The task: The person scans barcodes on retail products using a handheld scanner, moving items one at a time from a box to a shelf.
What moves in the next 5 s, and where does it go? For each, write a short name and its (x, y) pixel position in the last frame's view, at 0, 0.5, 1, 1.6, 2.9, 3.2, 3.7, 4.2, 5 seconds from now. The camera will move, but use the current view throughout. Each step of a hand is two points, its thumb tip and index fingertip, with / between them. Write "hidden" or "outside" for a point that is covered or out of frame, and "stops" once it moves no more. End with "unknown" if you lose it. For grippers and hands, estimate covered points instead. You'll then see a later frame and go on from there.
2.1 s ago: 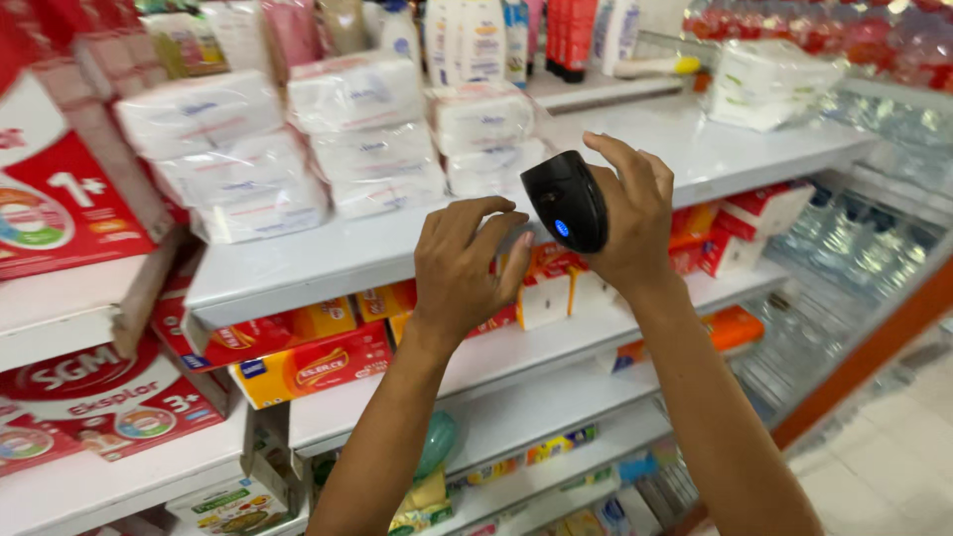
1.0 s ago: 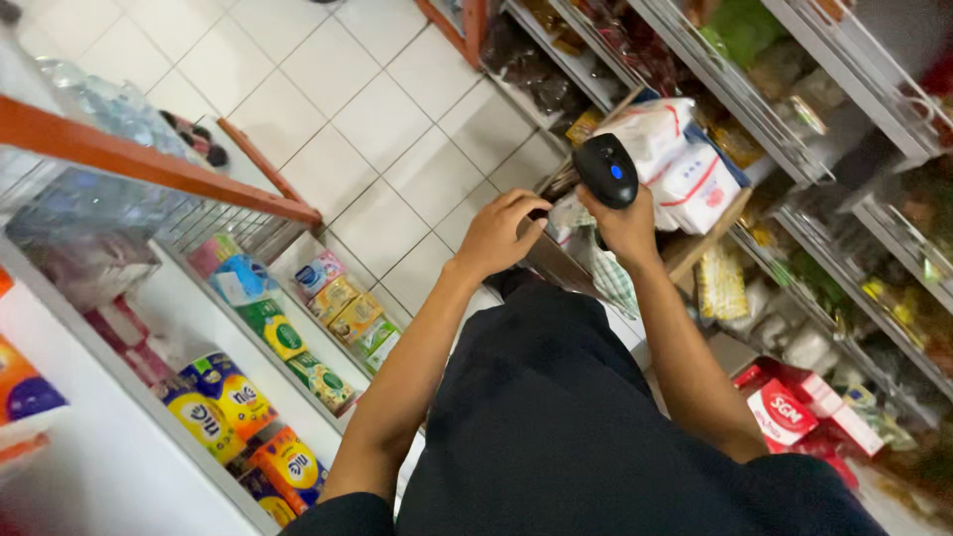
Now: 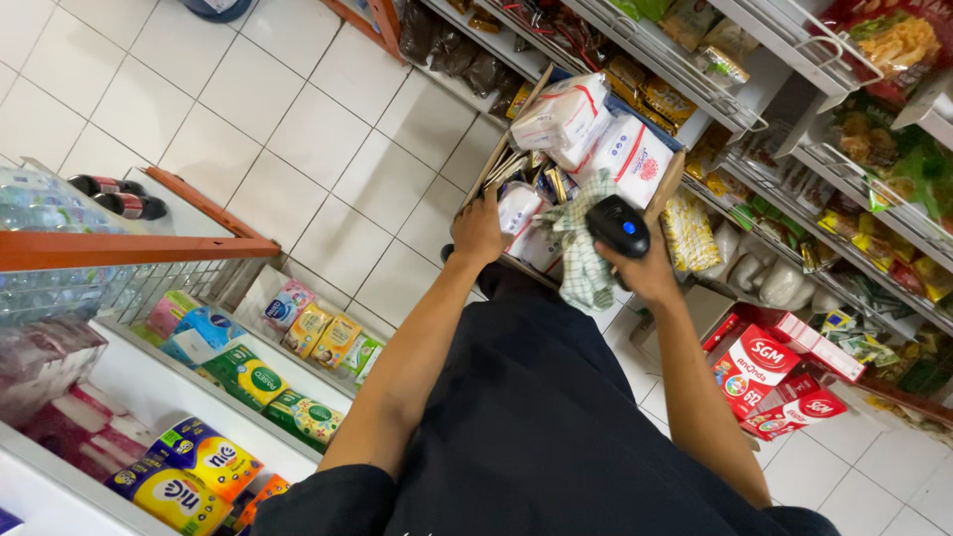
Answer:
black handheld barcode scanner: (618, 226) (568, 240) (559, 228) (614, 213) (553, 237) (583, 216) (544, 205) (540, 206) (477, 273)
green and white checkered cloth: (584, 246) (534, 247) (519, 269) (530, 271) (513, 288) (530, 275) (450, 282) stops
white Selection facial cotton pack: (518, 210) (516, 192) (491, 218) (495, 231) (494, 226) (469, 222) (447, 219) (451, 221) (390, 216)
left hand: (511, 238)/(494, 188) (518, 230)/(501, 188) (496, 247)/(477, 208) (485, 271)/(492, 241) (505, 261)/(475, 213) (457, 243)/(449, 216) (452, 255)/(431, 218) (471, 277)/(426, 211) (430, 258)/(382, 225)
right hand: (596, 248)/(607, 226) (545, 259)/(564, 219) (537, 253)/(555, 216) (576, 248)/(589, 201) (540, 265)/(547, 234) (565, 239)/(579, 209) (511, 236)/(523, 221) (507, 242)/(517, 218) (469, 309)/(472, 279)

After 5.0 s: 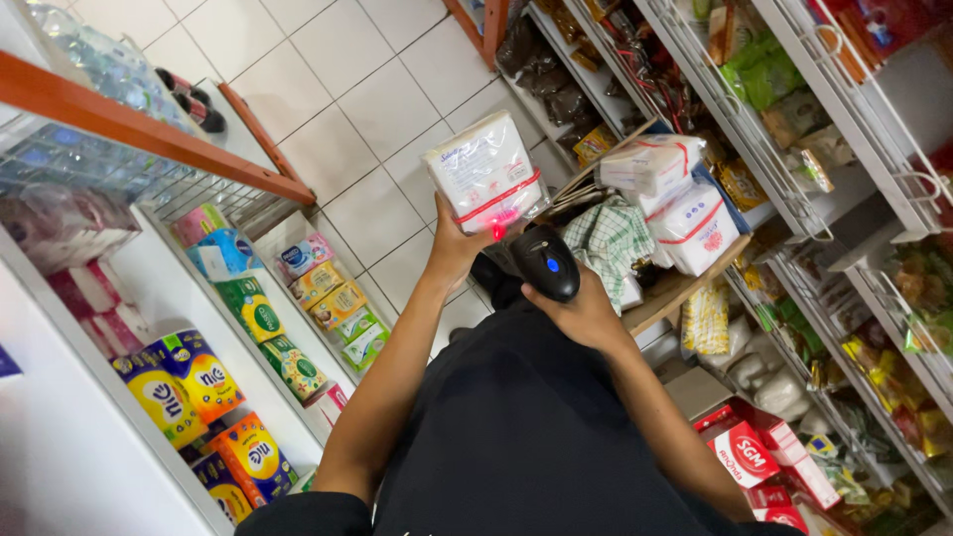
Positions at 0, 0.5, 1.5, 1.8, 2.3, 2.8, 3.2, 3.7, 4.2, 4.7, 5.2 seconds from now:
black handheld barcode scanner: (545, 262) (527, 239) outside outside hidden hidden hidden hidden outside (469, 188) (651, 211)
green and white checkered cloth: (608, 241) (608, 241) (608, 241) (608, 241) (608, 241) (608, 241) (608, 241) (608, 241) (608, 241) (608, 241) (643, 227)
white Selection facial cotton pack: (485, 177) (444, 208) outside hidden hidden hidden hidden hidden hidden hidden hidden
left hand: (500, 232)/(466, 183) (462, 255)/(404, 204) outside unknown
right hand: (525, 291)/(536, 265) (493, 264)/(499, 246) outside outside unknown

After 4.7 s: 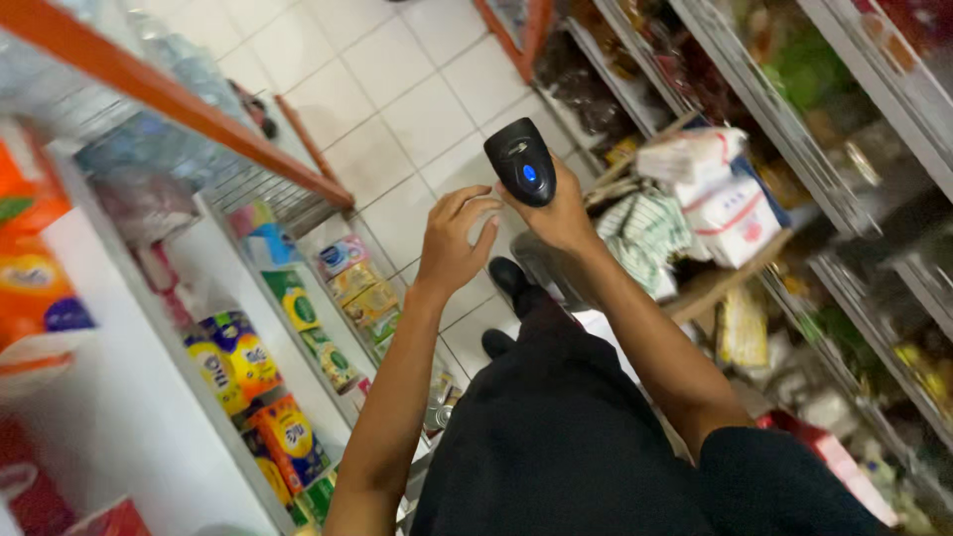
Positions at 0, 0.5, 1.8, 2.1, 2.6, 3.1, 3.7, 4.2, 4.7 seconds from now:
black handheld barcode scanner: (521, 164) (685, 199) (809, 203) (793, 156) (689, 184) (673, 199) (696, 215) (731, 241) (712, 275)
green and white checkered cloth: (645, 235) (678, 210) (739, 169) (740, 149) (668, 177) (653, 206) (668, 222) (692, 258) (677, 311)
white Selection facial cotton pack: (691, 158) (691, 158) (722, 137) (690, 143) (595, 207) (589, 214) (589, 231) (628, 253) (576, 249)
left hand: (496, 223)/(497, 208) (618, 243)/(627, 218) (742, 103)/(743, 101) (711, 113)/(712, 104) (619, 201)/(629, 159) (614, 204)/(601, 169) (600, 236)/(592, 197) (650, 230)/(670, 231) (616, 260)/(625, 248)
right hand: (500, 189)/(515, 163) (661, 212)/(671, 205) (772, 191)/(787, 190) (754, 149)/(770, 146) (671, 196)/(694, 170) (656, 218)/(674, 187) (676, 238)/(686, 219) (699, 266)/(711, 245) (699, 299)/(702, 273)

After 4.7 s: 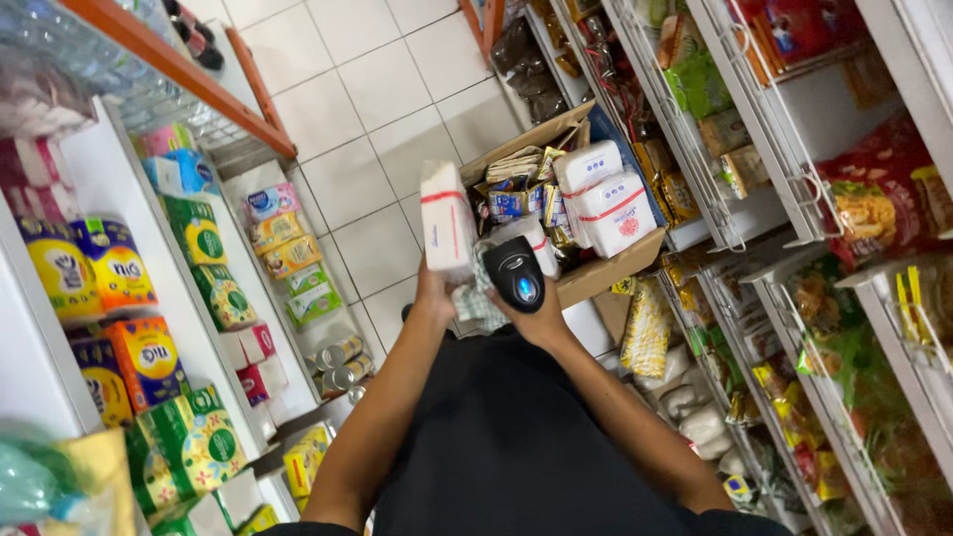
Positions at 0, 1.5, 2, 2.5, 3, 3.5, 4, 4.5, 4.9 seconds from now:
black handheld barcode scanner: (515, 275) (458, 221) (419, 223) (373, 241) (292, 290) (235, 239) (59, 29) outside outside
green and white checkered cloth: (476, 302) (540, 246) stops
white Selection facial cotton pack: (445, 220) (376, 265) (319, 268) (258, 250) (173, 226) (108, 207) outside outside hidden
left hand: (437, 233)/(458, 226) (374, 296)/(313, 252) (303, 296)/(269, 271) (298, 297)/(254, 251) (246, 272)/(177, 235) (179, 251)/(120, 223) outside outside unknown
right hand: (494, 295)/(510, 271) (425, 256)/(432, 227) (396, 259)/(404, 240) (343, 269)/(363, 259) (281, 324)/(298, 315) (214, 275)/(231, 262) (52, 96)/(42, 50) outside outside

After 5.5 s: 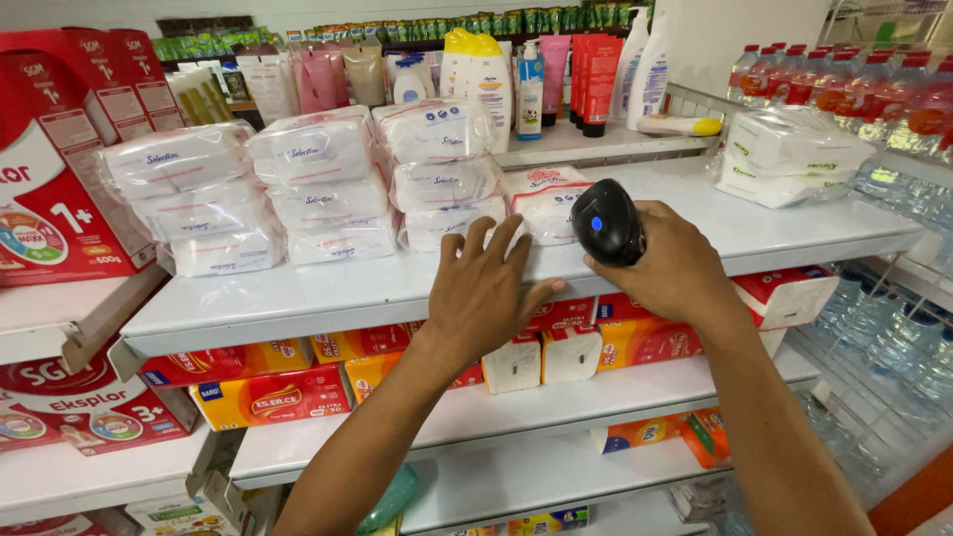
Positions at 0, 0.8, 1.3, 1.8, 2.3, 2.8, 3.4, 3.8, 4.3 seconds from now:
black handheld barcode scanner: (608, 222) (608, 239) (880, 459) outside outside outside hidden hidden hidden
white Selection facial cotton pack: (546, 201) (577, 204) (577, 204) hidden hidden hidden hidden hidden hidden
left hand: (558, 286)/(524, 242) (568, 298)/(550, 247) (741, 488)/(754, 446) outside outside outside unknown
right hand: (590, 263)/(609, 226) (587, 274)/(606, 228) (801, 449)/(841, 416) outside outside outside unknown

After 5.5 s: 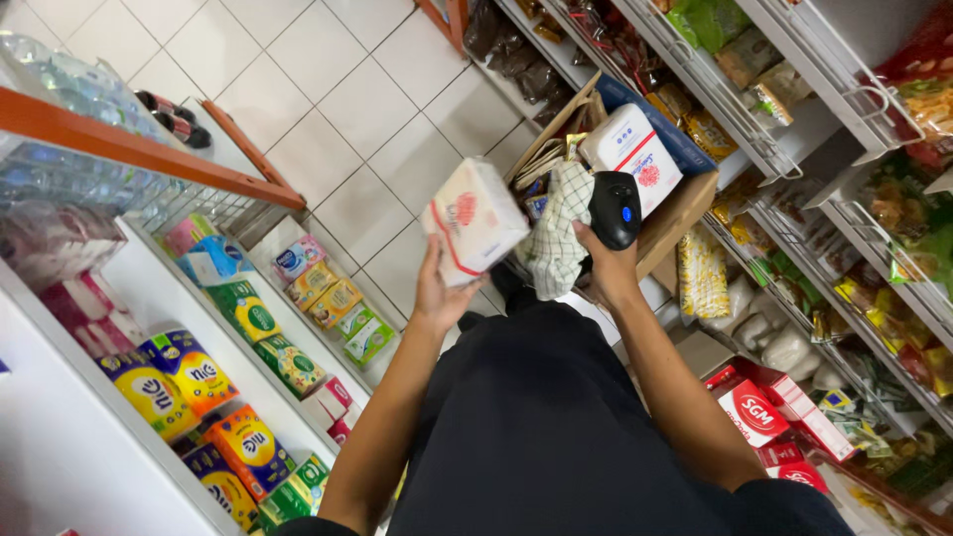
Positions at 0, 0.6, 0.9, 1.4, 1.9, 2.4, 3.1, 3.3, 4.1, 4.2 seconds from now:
black handheld barcode scanner: (615, 210) (639, 188) (603, 196) (567, 195) (525, 212) (500, 223) (439, 313) (434, 318) (336, 252) (270, 246)
green and white checkered cloth: (558, 228) (578, 207) (565, 170) (559, 203) stops
white Selection facial cotton pack: (475, 220) (505, 248) (498, 245) (497, 227) (455, 234) (432, 248) (352, 257) (347, 262) (263, 274) (203, 296)
left hand: (431, 238)/(462, 226) (467, 258)/(496, 253) (477, 254)/(461, 231) (506, 306)/(489, 266) (448, 287)/(434, 267) (431, 295)/(349, 262) (360, 294)/(332, 282) (355, 301)/(326, 289) (260, 392)/(215, 365) (213, 414)/(154, 400)
right hand: (572, 232)/(580, 217) (597, 196)/(634, 176) (570, 211)/(582, 206) (534, 230)/(533, 214) (494, 260)/(503, 223) (471, 266)/(475, 235) (438, 349)/(438, 323) (432, 354)/(436, 336) (313, 314)/(324, 289) (268, 313)/(251, 263)

